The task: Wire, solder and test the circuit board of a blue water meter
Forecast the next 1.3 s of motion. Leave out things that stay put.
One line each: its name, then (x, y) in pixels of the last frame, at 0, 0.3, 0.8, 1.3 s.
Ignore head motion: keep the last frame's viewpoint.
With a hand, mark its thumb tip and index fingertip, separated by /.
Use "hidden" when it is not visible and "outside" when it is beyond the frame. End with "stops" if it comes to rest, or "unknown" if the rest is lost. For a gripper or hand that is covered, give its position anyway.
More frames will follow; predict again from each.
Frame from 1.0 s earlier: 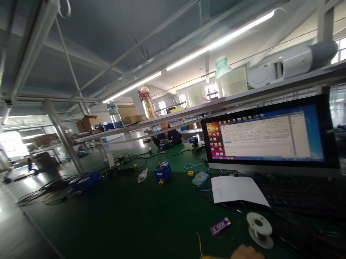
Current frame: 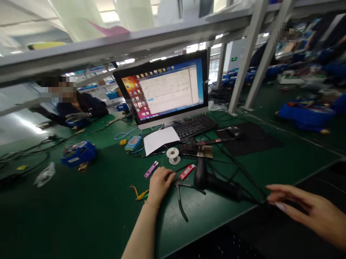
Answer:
left hand: (174, 173)/(173, 174) (172, 172)/(171, 173) (167, 169)/(166, 172) (166, 169)/(166, 173)
right hand: (275, 202)/(268, 189) (272, 231)/(260, 213) (245, 237)/(243, 239) (183, 214)/(177, 195)

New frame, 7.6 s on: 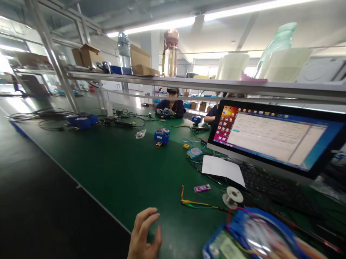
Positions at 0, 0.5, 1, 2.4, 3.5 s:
black test cable with yellow and green clips and orange lead: (197, 204) (197, 204) (210, 205) (231, 230) (205, 252)
blue water meter with exposed circuit board: hidden (147, 197) (164, 198) (171, 202) (195, 200)
left hand: (155, 224)/(157, 216) (131, 205)/(134, 193) (156, 216)/(159, 215) (152, 190)/(159, 186) (196, 219)/(199, 222)

